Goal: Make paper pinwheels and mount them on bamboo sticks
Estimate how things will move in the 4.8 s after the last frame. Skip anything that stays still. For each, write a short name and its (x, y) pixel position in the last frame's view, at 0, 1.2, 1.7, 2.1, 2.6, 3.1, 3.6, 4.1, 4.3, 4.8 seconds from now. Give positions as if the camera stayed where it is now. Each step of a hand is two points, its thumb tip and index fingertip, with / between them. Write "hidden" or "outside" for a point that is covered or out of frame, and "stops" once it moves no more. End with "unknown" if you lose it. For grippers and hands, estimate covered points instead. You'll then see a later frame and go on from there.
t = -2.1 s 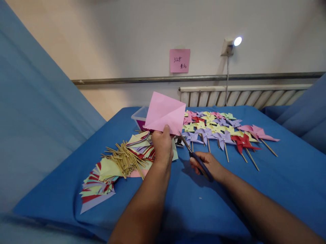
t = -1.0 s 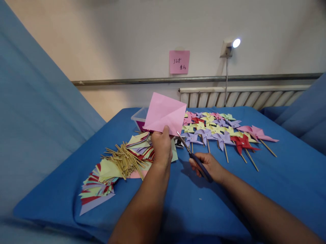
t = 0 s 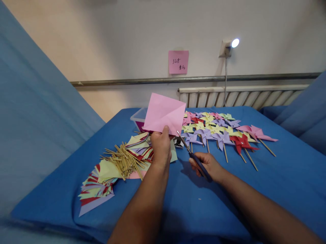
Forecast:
pink square paper: (166, 115) (168, 115) (169, 115) (170, 115) (170, 115) (173, 116) stops
left hand: (169, 125)/(169, 125) (171, 126)/(171, 125) (173, 125)/(172, 124) (174, 126)/(172, 124) (175, 125)/(173, 125) (177, 127)/(176, 127) stops

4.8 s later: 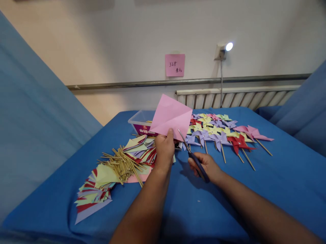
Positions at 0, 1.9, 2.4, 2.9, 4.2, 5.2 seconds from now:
pink square paper: (171, 118) (175, 119) (175, 119) (177, 119) (178, 120) (183, 123)
left hand: (174, 128)/(174, 129) (176, 130)/(177, 132) (176, 130)/(178, 132) (177, 131)/(178, 133) (178, 132)/(179, 135) unknown

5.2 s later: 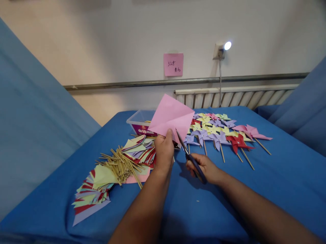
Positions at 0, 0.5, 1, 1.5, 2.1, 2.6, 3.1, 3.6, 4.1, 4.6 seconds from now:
pink square paper: (181, 123) (183, 125) (192, 138) (201, 127) (185, 122) (166, 117) stops
scissors with dark blue handles: (187, 155) (226, 127) (216, 131) (225, 129) (218, 132) (194, 150) (192, 152) stops
right hand: (186, 163)/(189, 168) (212, 133)/(212, 134) (206, 140)/(210, 138) (210, 133)/(218, 140) (207, 135)/(208, 140) (191, 154)/(194, 162) (190, 158)/(193, 164) (189, 160)/(194, 166) stops

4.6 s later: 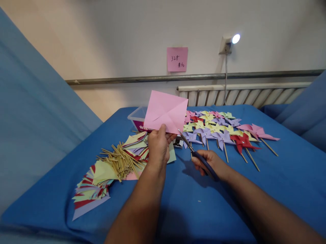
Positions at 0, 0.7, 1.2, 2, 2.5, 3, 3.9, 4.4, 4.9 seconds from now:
left hand: (166, 124)/(167, 126) (166, 124)/(167, 125) (168, 124)/(169, 125) (168, 125)/(170, 125) (168, 125)/(170, 125) (170, 126)/(172, 126) (171, 126)/(173, 126) stops

